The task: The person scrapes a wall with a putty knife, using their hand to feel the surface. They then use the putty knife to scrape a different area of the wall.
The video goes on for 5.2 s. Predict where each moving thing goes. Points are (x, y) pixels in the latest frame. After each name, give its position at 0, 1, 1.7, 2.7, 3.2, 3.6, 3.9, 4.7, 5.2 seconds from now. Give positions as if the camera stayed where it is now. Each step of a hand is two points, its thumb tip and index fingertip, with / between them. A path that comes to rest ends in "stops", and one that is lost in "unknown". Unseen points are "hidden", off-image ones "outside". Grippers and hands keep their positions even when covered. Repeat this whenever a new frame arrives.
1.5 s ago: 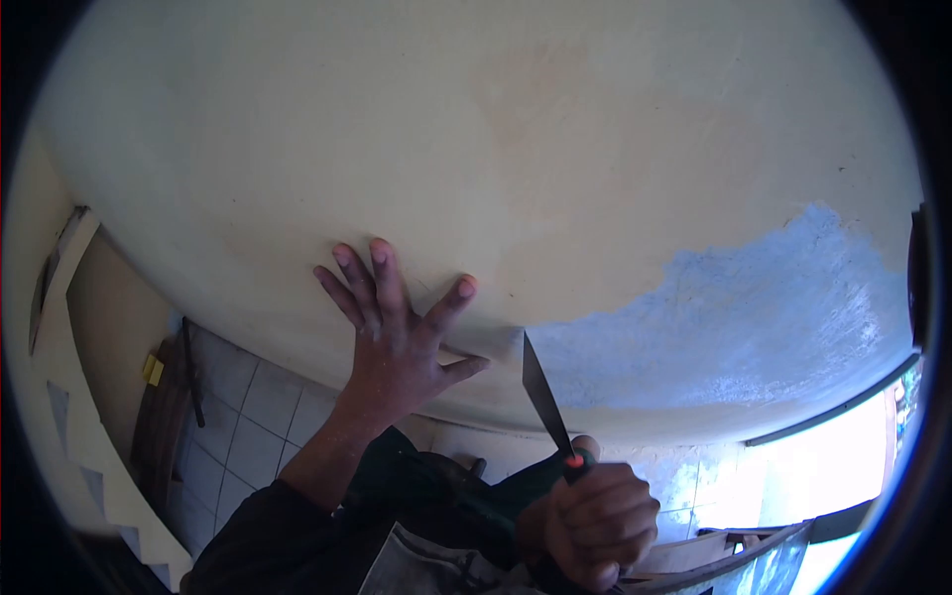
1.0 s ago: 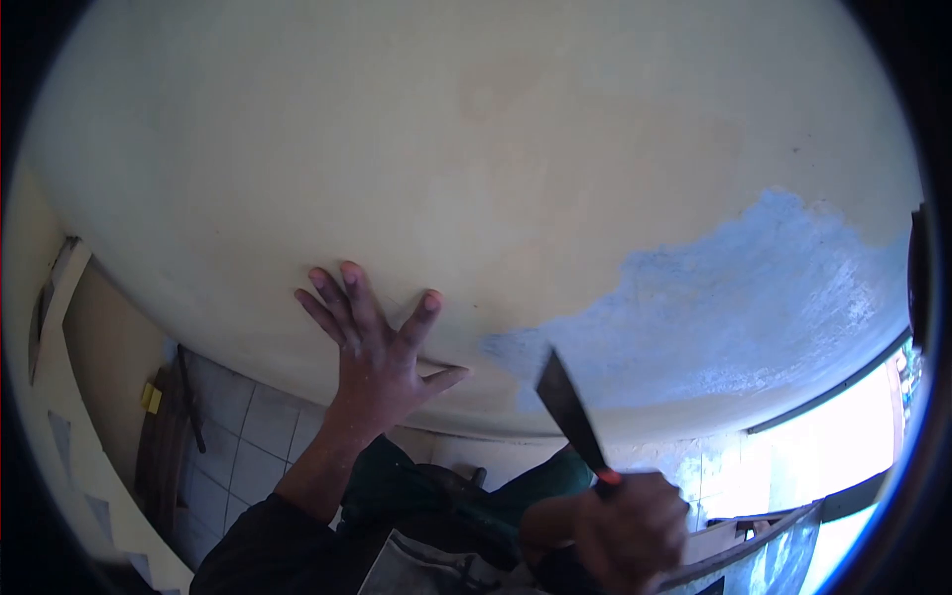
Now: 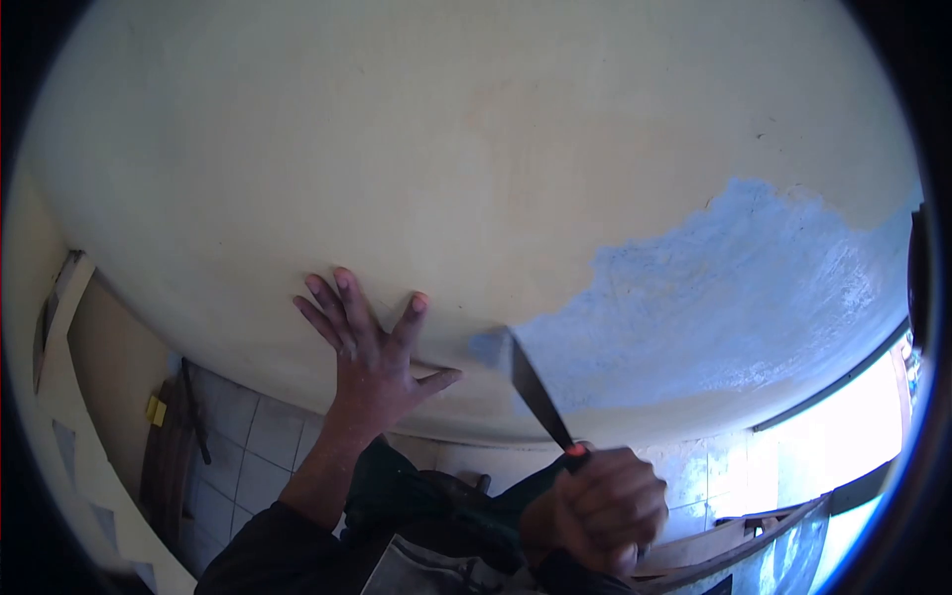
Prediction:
putty knife with black and orange handle: (553, 422) (542, 418) (541, 421) (539, 419) (529, 423) (534, 425) (499, 477) (464, 520) (514, 540)
right hand: (634, 544)/(611, 540) (624, 540)/(600, 534) (610, 544)/(589, 537) (605, 559)/(591, 545) (600, 540)/(580, 530) (593, 545)/(578, 531) (534, 542)/(537, 540) (521, 538)/(507, 551) (595, 545)/(569, 558)

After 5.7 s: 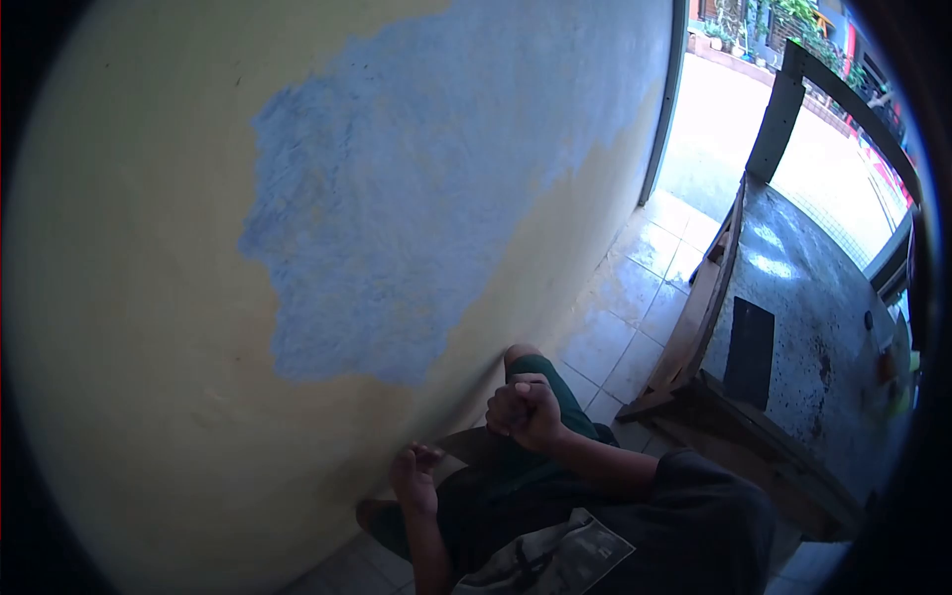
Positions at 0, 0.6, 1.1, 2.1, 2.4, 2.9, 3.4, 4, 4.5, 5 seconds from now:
putty knife with black and orange handle: (485, 442) (496, 438) (468, 448) (454, 473) (449, 463) (457, 472) (463, 465) (465, 442) (462, 428) (491, 331)
left hand: (413, 455)/(418, 448) (443, 447)/(445, 444) (408, 466)/(421, 464) (419, 514)/(412, 500) (410, 493)/(406, 491) (432, 497)/(427, 496) (423, 502)/(424, 495) (466, 506)/(458, 501) (446, 487)/(441, 489) (359, 482)/(316, 457)
right hand: (519, 386)/(525, 413) (539, 372)/(543, 401) (513, 360)/(516, 391) (518, 356)/(519, 397) (521, 359)/(516, 402) (488, 384)/(498, 423) (475, 360)/(486, 388) (490, 354)/(494, 366) (493, 349)/(488, 358) (449, 393)/(480, 386)

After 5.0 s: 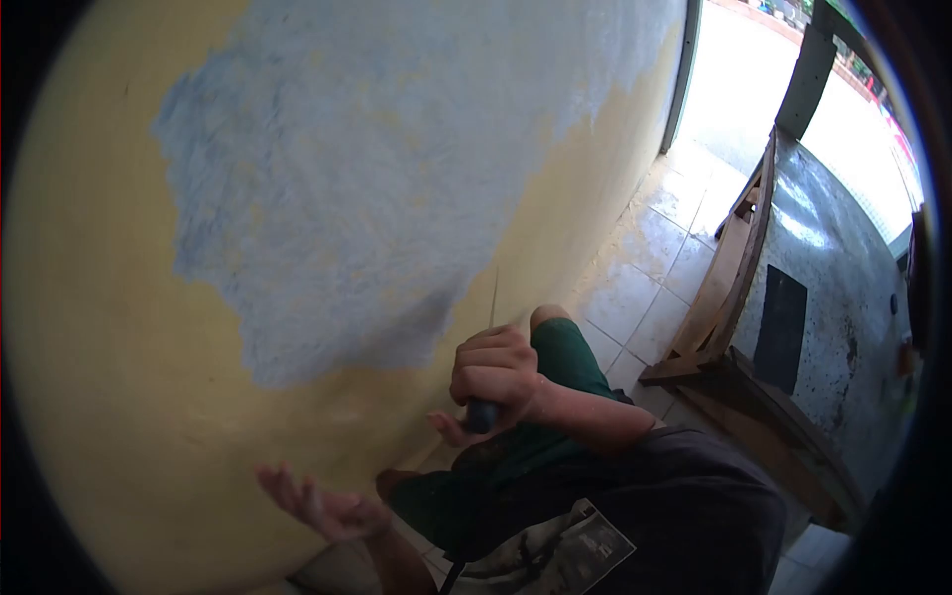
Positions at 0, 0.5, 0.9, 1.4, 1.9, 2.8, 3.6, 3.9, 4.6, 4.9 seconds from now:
putty knife with black and orange handle: (491, 327) (533, 242) (548, 221) (545, 233) (483, 350) (345, 394) (280, 372) (282, 350) (285, 351) (292, 349)
left hand: (351, 498)/(304, 474) (303, 412)/(228, 398) (313, 388)/(234, 376) (305, 399)/(232, 383) (385, 433)/(379, 393) (251, 516)/(239, 461) (222, 425)/(170, 401) (223, 423)/(171, 400) unknown
right hand: (442, 405)/(478, 395) (495, 306)/(519, 304) (526, 283)/(543, 283) (522, 291)/(538, 293) (559, 464)/(554, 434) (587, 511)/(560, 476) (385, 481)/(415, 445) (401, 461)/(428, 426) (410, 449)/(429, 423) (407, 446)/(419, 420)

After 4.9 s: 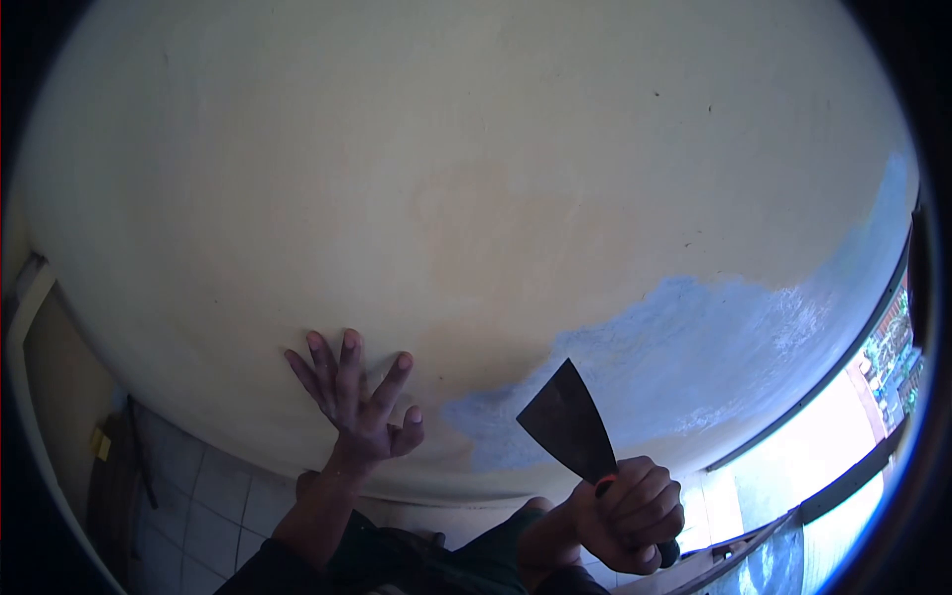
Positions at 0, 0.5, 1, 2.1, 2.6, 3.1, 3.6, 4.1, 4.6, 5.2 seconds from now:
putty knife with black and orange handle: (589, 454) (576, 448) (582, 454) (574, 452) (573, 452) (580, 461) (570, 450) (563, 458) (564, 455) (571, 459)
right hand: (648, 539)/(629, 531) (646, 540)/(628, 533) (634, 537)/(620, 531) (627, 542)/(617, 533) (634, 548)/(622, 537) (633, 539)/(618, 535) (628, 541)/(614, 532) stops

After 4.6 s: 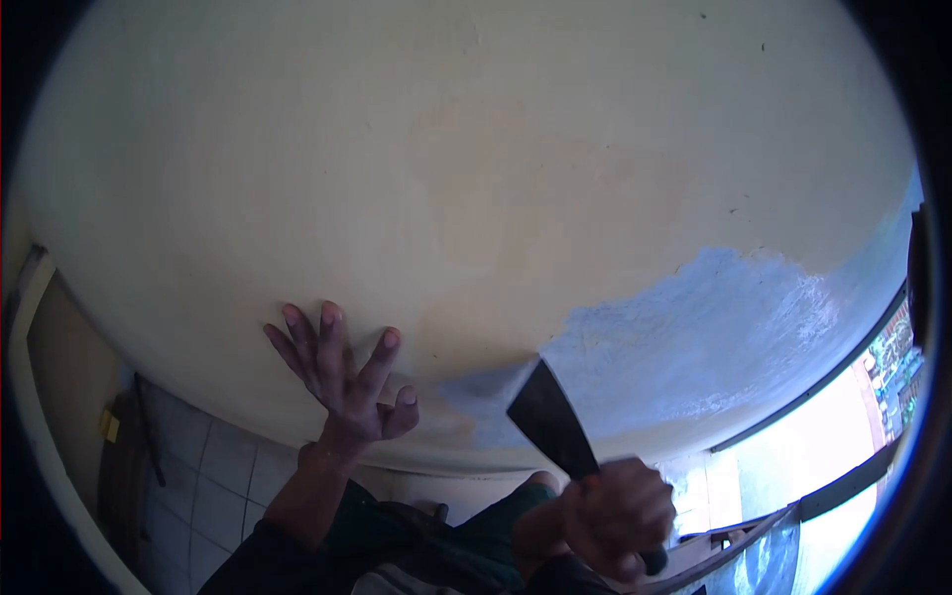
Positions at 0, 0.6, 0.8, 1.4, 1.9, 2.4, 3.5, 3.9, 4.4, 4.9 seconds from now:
putty knife with black and orange handle: (573, 452) (580, 457) (577, 466) (572, 458) (557, 452) (565, 461) (556, 451) (555, 456) (555, 461) (543, 453)
right hand: (629, 556)/(612, 542) (630, 557)/(616, 545) (626, 565)/(608, 551) (623, 554)/(611, 545) (616, 574)/(607, 557) (613, 558)/(600, 549) (612, 567)/(602, 549) (614, 569)/(601, 556) (610, 562)/(599, 552) (601, 575)/(593, 559)

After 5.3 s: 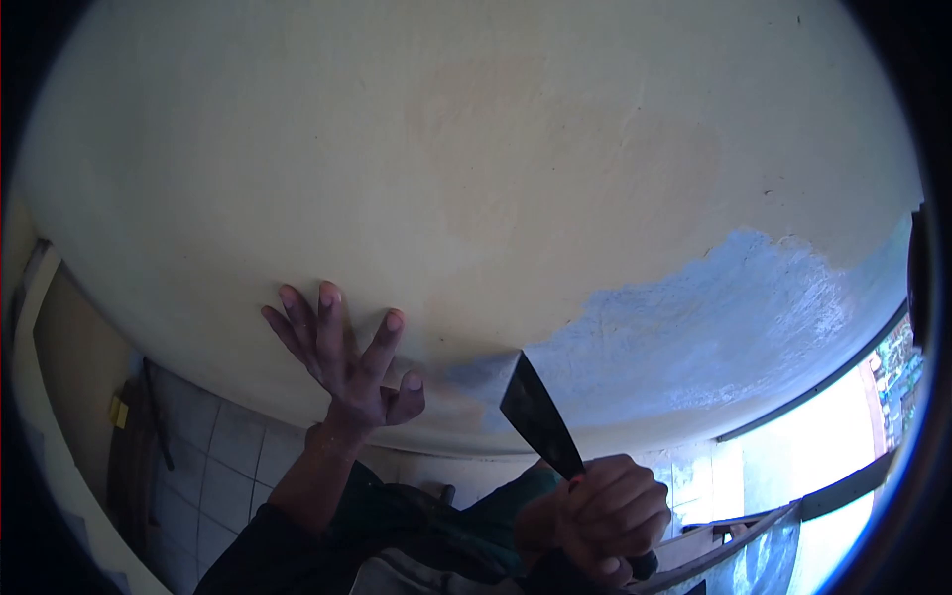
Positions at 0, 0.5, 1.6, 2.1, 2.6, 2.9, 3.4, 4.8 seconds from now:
putty knife with black and orange handle: (558, 448) (520, 486) (466, 488) (542, 445) (537, 422) (534, 413) (536, 408) (553, 414)
right hand: (613, 577)/(606, 555) (583, 578)/(571, 561) (505, 561)/(506, 534) (543, 528)/(535, 490) (535, 521)/(516, 486) (539, 518)/(514, 497) (539, 514)/(503, 513) (552, 519)/(515, 508)

